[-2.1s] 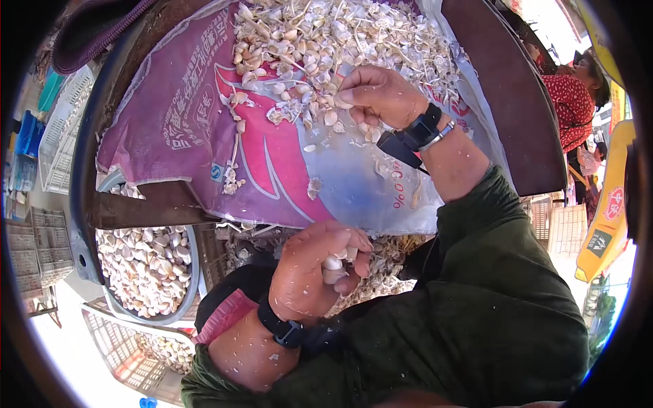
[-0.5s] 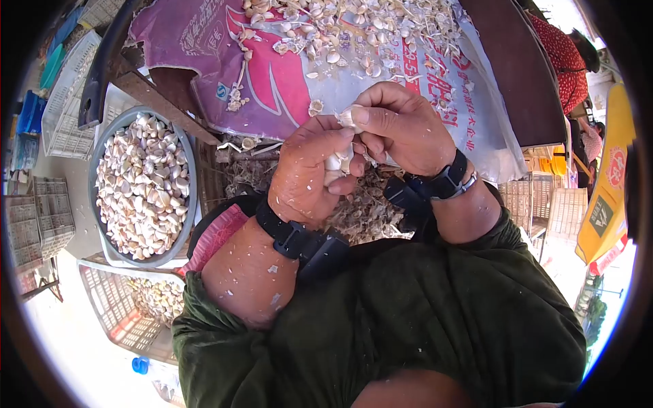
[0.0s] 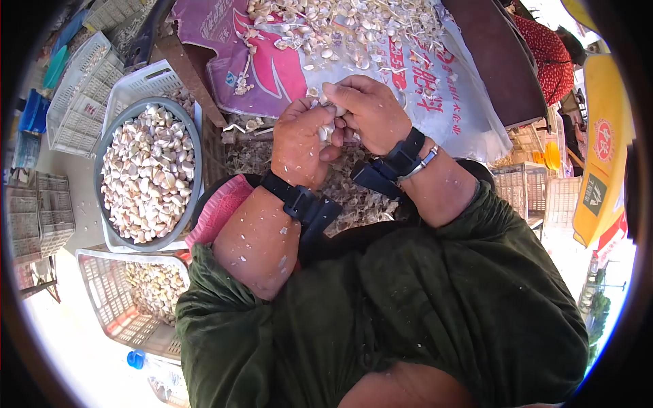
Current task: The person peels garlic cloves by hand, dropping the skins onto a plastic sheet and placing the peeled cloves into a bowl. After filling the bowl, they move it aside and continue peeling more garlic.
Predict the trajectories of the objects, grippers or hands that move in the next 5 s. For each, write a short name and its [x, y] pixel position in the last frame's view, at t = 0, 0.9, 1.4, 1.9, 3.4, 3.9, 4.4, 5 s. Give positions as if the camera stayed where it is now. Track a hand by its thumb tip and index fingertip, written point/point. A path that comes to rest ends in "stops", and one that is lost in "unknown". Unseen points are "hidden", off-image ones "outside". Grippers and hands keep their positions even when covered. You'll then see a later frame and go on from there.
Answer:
handful of garlic cloves: [326, 132] [121, 178] hidden hidden hidden hidden hidden hidden
left hand: [332, 108]/[333, 106] [109, 189]/[128, 161] [257, 69]/[283, 65] [325, 98]/[332, 100] [400, 246]/[462, 199] [358, 133]/[369, 143] [340, 109]/[348, 112] [330, 94]/[348, 112]
right hand: [334, 87]/[333, 101] [321, 152]/[314, 140] [365, 53]/[363, 56] [370, 58]/[364, 55] [380, 71]/[378, 69] [374, 74]/[372, 70] [483, 189]/[476, 186] [340, 48]/[335, 45]

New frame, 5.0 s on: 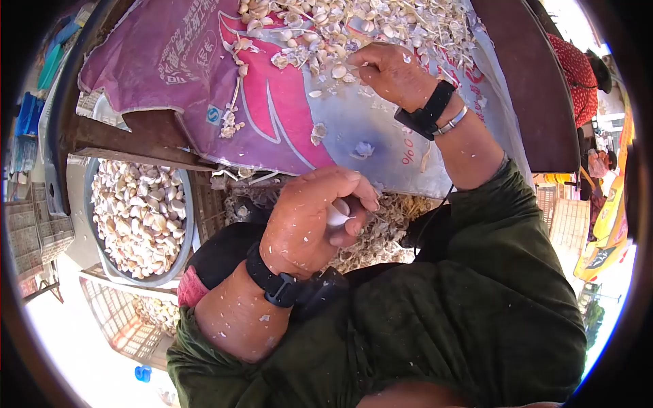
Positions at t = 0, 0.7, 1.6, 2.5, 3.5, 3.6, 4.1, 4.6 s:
handful of garlic cloves: [338, 213] [334, 209] [353, 206] [343, 202] [342, 220] [345, 218] [341, 212] [351, 204]
left hand: [345, 172]/[367, 198] [343, 174]/[355, 184] [363, 172]/[376, 187] [352, 164]/[372, 176] [354, 175]/[369, 196] [355, 178]/[371, 196] [339, 166]/[372, 173] [355, 158]/[375, 172]
right hand: [358, 73]/[351, 67] [337, 88]/[319, 90] outside [391, 61]/[395, 55] outside [513, 405]/outside [403, 27]/[402, 21] [379, 68]/[360, 55]

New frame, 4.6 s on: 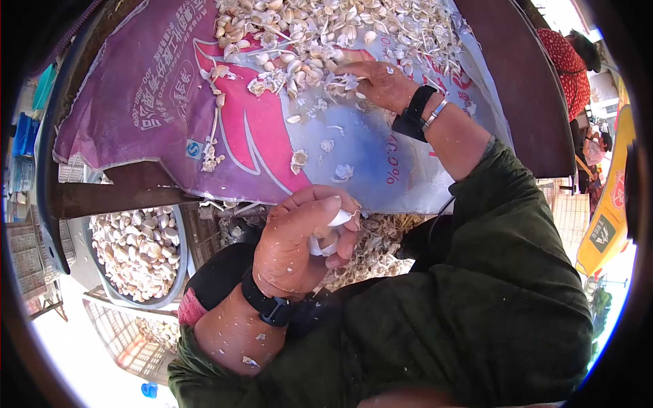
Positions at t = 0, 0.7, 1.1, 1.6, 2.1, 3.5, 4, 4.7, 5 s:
handful of garlic cloves: [323, 243] [344, 217] [337, 227] [335, 219] [354, 256] hidden hidden hidden hidden
slender white garlic clove: [341, 217] [361, 194] [349, 204] [350, 198] [371, 243] hidden hidden hidden hidden
garlic clove with stem: hidden hidden [415, 134] [370, 119] [387, 211] hidden hidden hidden hidden
white-purple garlic clove: hidden hidden hidden hidden hidden hidden hidden [364, 156] [328, 216]
left hand: [325, 196]/[348, 208] [357, 185]/[363, 185] [343, 186]/[350, 195] [345, 178]/[354, 184] [374, 218]/[390, 227] [97, 259]/[107, 231] [72, 302]/[71, 280] [326, 180]/[347, 189] [308, 169]/[338, 194]
right hand: [360, 85]/[339, 73] [402, 80]/[388, 82] [416, 142]/[409, 132] [372, 125]/[365, 114] [390, 216]/[372, 205] [385, 157]/[377, 153] [365, 110]/[356, 99] [379, 161]/[364, 148] [374, 76]/[367, 73]

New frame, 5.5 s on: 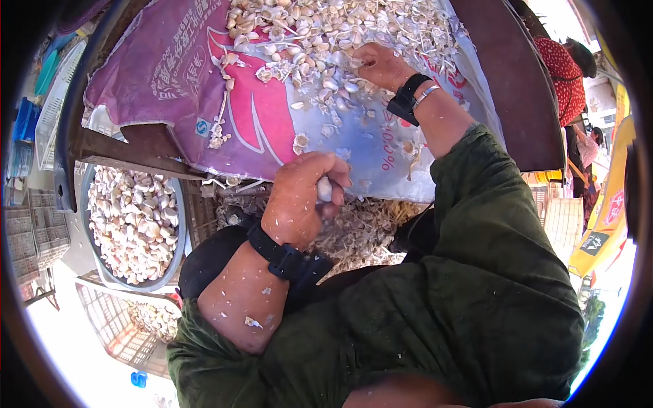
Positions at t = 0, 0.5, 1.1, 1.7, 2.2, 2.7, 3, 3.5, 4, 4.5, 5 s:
white-purple garlic clove: [324, 189] [338, 196] [326, 214] [309, 206] [318, 207] [322, 216] [320, 221] [325, 219] [323, 221] [307, 208] [326, 208]
garlic piece with papery skin: [356, 62] [355, 155] [351, 175] [328, 180] [342, 197] [345, 206] [344, 209] [348, 196] [351, 201] [374, 405] hidden
left hand: [326, 154]/[339, 169] [347, 163]/[351, 165] [346, 180]/[353, 188] [314, 169]/[324, 183] [330, 181]/[342, 194] [329, 200]/[347, 202] [331, 203]/[349, 204] [339, 189]/[344, 189] [335, 187]/[344, 199] [311, 174]/[324, 177] [338, 183]/[348, 183]
right hand: [357, 71]/[355, 56] [363, 165]/[347, 147] [360, 177]/[343, 166] [335, 190]/[337, 181] [354, 195]/[353, 191] [361, 209]/[353, 204] [360, 205]/[346, 199] [355, 198]/[351, 190] [353, 214]/[359, 205] [405, 389]/[375, 398] outside

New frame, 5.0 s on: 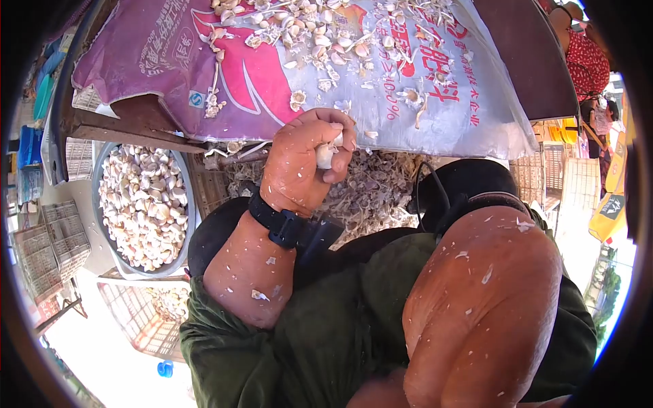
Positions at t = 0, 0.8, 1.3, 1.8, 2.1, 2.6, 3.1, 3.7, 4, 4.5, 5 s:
white-purple garlic clove: [324, 156] [340, 158] [342, 171] [341, 179] [333, 174] [321, 163] [335, 168] [321, 231] [312, 246] hidden hidden
pale garlic clove: hidden [362, 46] [357, 129] [363, 139] [352, 140] [331, 147] hidden hidden hidden hidden hidden
small white garlic clove: hidden hidden hidden hidden hidden hidden [335, 120] [346, 186] [336, 203] hidden hidden
left hand: [333, 128]/[344, 127] [348, 121]/[362, 129] [367, 139]/[370, 135] [365, 147]/[372, 143] [349, 129]/[363, 129] [328, 115]/[337, 124] [353, 134]/[354, 129] [354, 204]/[362, 199] [345, 223]/[356, 209] outside outside
right hand: [489, 403]/outside [365, 41]/[363, 40] [367, 117]/[362, 113] [377, 110]/[376, 113] [384, 54]/[382, 50] [343, 42]/[343, 42] [343, 111]/[345, 104] [346, 169]/[332, 164] [328, 174]/[326, 168] [361, 166]/[351, 148] [349, 65]/[344, 61]

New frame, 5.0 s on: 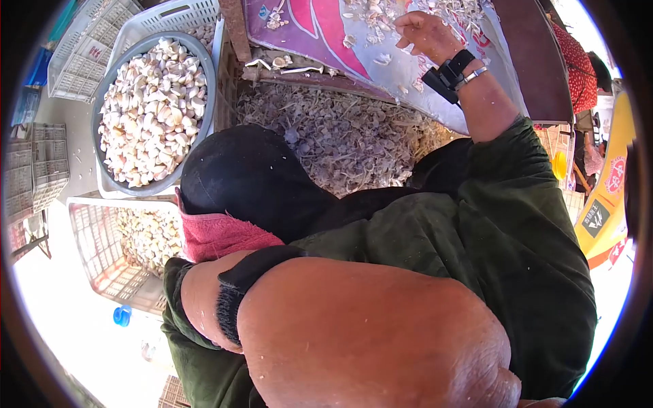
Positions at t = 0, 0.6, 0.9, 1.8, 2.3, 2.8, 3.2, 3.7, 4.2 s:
purple-streaked garlic clove: hidden hidden [393, 30] [369, 112] [361, 93] [361, 74] [358, 81] [358, 87] [363, 83]
pale garlic clove: hidden hidden hidden hidden hidden hidden [378, 22] [407, 37] [513, 121]
left hand: outside [125, 71]/[136, 72] [108, 105]/[110, 97] [388, 73]/[397, 87] [379, 63]/[388, 74] [361, 41]/[381, 67] [366, 52]/[379, 76] [372, 59]/[381, 76] [358, 45]/[386, 67]

